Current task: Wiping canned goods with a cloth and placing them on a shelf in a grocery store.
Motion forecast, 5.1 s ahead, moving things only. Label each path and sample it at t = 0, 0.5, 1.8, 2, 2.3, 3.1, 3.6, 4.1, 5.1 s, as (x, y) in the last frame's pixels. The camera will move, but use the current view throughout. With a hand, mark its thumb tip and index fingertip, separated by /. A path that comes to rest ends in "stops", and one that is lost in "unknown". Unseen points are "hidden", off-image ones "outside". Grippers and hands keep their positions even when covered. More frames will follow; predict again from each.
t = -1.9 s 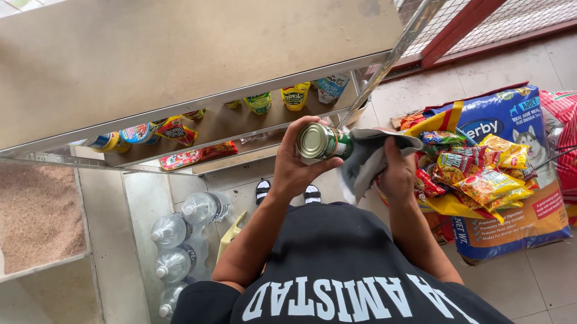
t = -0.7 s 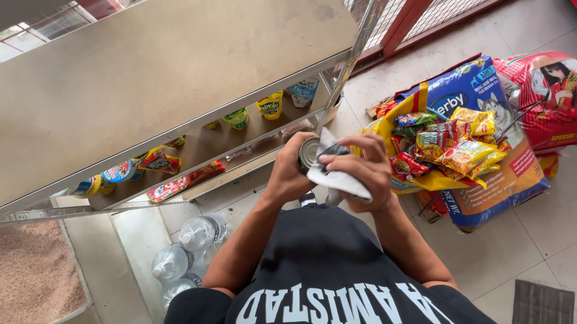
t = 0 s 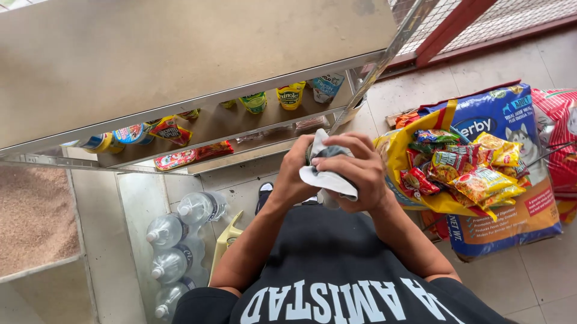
green Lucky 7 sardines can: (313, 155) (300, 146) (303, 145) (309, 146) (311, 148) (321, 146) (315, 146) (314, 147) (319, 142)
gray and white cloth: (328, 171) (339, 154) (333, 160) (335, 143) (337, 159) (361, 141) (340, 158) (334, 143) (332, 154)
left hand: (332, 177)/(327, 141) (316, 161)/(308, 129) (323, 158)/(314, 127) (325, 161)/(324, 127) (330, 163)/(325, 132) (323, 166)/(334, 128) (328, 160)/(329, 127) (333, 162)/(325, 127) (330, 158)/(329, 130)
right hand: (320, 181)/(316, 170) (339, 168)/(326, 151) (330, 178)/(323, 163) (328, 157)/(324, 141) (331, 177)/(326, 158) (379, 139)/(356, 133) (334, 171)/(330, 155) (326, 159)/(326, 141) (319, 160)/(321, 149)

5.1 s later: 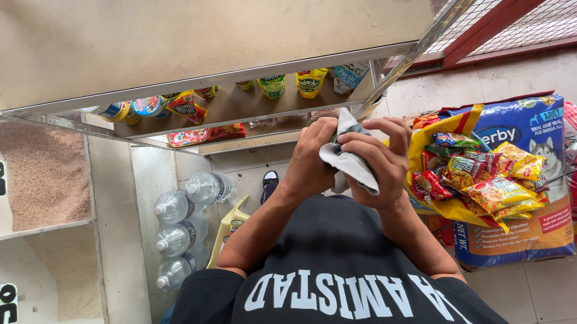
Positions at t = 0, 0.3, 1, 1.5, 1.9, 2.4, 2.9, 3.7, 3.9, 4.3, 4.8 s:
green Lucky 7 sardines can: (335, 140) (334, 143) (335, 133) (336, 135) (338, 137) (327, 155) (335, 145) (339, 139) (337, 140) (342, 155) (336, 142)
gray and white cloth: (350, 155) (357, 147) (358, 151) (354, 148) (347, 150) (347, 175) (361, 158) (354, 161) (367, 163) (350, 138) (348, 125)
left hand: (345, 158)/(348, 129) (344, 155)/(347, 123) (344, 140)/(340, 113) (344, 140)/(340, 110) (346, 151)/(348, 119) (334, 182)/(343, 158) (350, 171)/(354, 137) (354, 164)/(352, 130) (351, 163)/(346, 125) (340, 124)/(360, 125) (320, 124)/(336, 121)
right hand: (335, 160)/(338, 149) (344, 150)/(350, 140) (354, 153)/(349, 142) (349, 147)/(348, 135) (337, 155)/(340, 144) (344, 197)/(337, 183) (365, 175)/(353, 158) (358, 171)/(346, 157) (364, 164)/(354, 158) (316, 173)/(346, 120) (319, 140)/(342, 101)

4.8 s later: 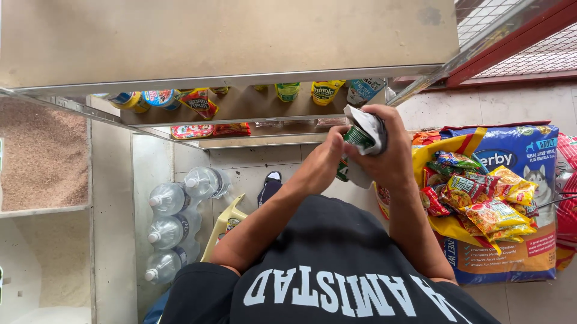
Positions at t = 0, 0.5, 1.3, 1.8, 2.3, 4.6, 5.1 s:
green Lucky 7 sardines can: (353, 148) (279, 130) outside outside outside outside hidden
gray and white cloth: (368, 133) (321, 127) (304, 155) (343, 206) (332, 192) hidden (354, 153)
left hand: (342, 131)/(353, 127) (289, 152)/(289, 108) outside unknown
right hand: (337, 145)/(364, 109) (303, 132)/(307, 102) (307, 133)/(303, 142) (337, 204)/(341, 214) (333, 183)/(341, 189) unknown

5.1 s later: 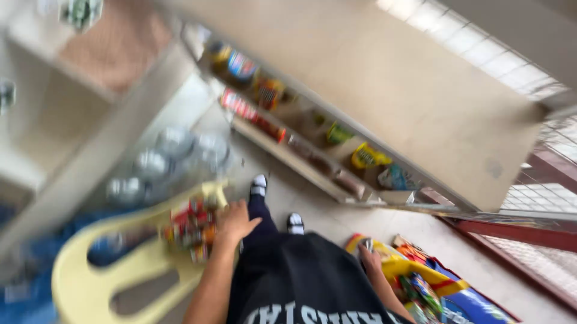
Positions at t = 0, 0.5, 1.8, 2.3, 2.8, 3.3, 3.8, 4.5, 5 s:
gray and white cloth: (366, 246) (352, 247) hidden hidden (307, 309) (316, 295) (322, 288) (307, 267) (282, 225)
dark green can with yellow stripe: hidden (184, 272) (187, 261) (187, 274) (172, 267) (236, 318) (293, 309) (295, 291) (282, 256)
left hand: (259, 226)/(246, 210) (259, 282)/(245, 276) (205, 252)/(190, 267) (200, 267)/(203, 270) (168, 249)/(191, 254) (236, 279)/(255, 303) (284, 262)/(314, 277) (295, 232)/(321, 247) (270, 202)/(291, 213)
right hand: (362, 247)/(368, 255) (343, 244)/(354, 241) unknown

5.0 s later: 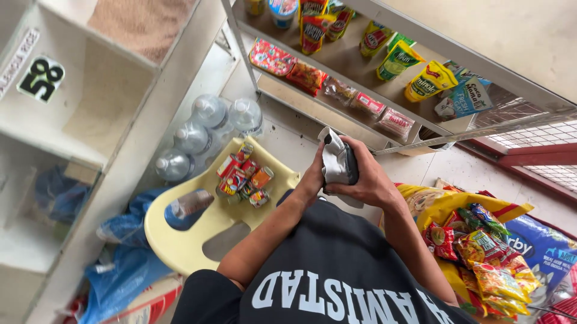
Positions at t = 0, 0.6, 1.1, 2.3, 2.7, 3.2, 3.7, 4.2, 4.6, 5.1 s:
gray and white cloth: (337, 160) (338, 133) (349, 118) (376, 114) (370, 113) (377, 108) (361, 114) (365, 113) (371, 112) (366, 122)
dark green can with yellow stripe: (339, 189) (320, 153) (330, 138) (352, 136) (347, 132) (350, 133) (343, 131) stops
left hand: (325, 136)/(340, 149) (312, 118)/(332, 131) (327, 108)/(345, 119) (348, 105)/(365, 127) (341, 103)/(361, 123) (342, 101)/(364, 123) (341, 102)/(356, 114) (337, 109)/(355, 121) (336, 101)/(356, 118) (339, 107)/(353, 117)
right hand: (326, 190)/(339, 138) (320, 151)/(337, 115) (334, 152)/(350, 92) (353, 147)/(376, 84) (352, 148)/(372, 86) (359, 133)/(380, 87) (347, 147)/(364, 90) (347, 144)/(365, 91) (352, 132)/(377, 89) (357, 155)/(373, 91)

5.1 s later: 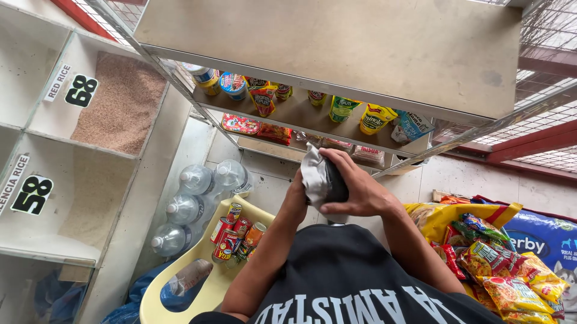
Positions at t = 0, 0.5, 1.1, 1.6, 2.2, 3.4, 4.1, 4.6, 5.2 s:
gray and white cloth: (322, 178) (328, 177) (323, 180) (333, 169) (323, 179) (323, 181) (327, 179) (339, 161) (339, 167)
left hand: (301, 165)/(318, 169) (307, 159)/(323, 167) (306, 165)/(321, 173) (310, 163)/(326, 177) (301, 162)/(323, 168) (301, 165)/(323, 171) (311, 168)/(316, 165) (318, 171)/(327, 164) (313, 164)/(326, 164)
right hand: (322, 210)/(321, 150) (321, 201)/(322, 147) (317, 200)/(316, 154) (320, 188)/(323, 151) (318, 207)/(320, 148) (316, 212)/(317, 159) (319, 213)/(323, 150) (321, 185)/(334, 146) (324, 189)/(335, 148)

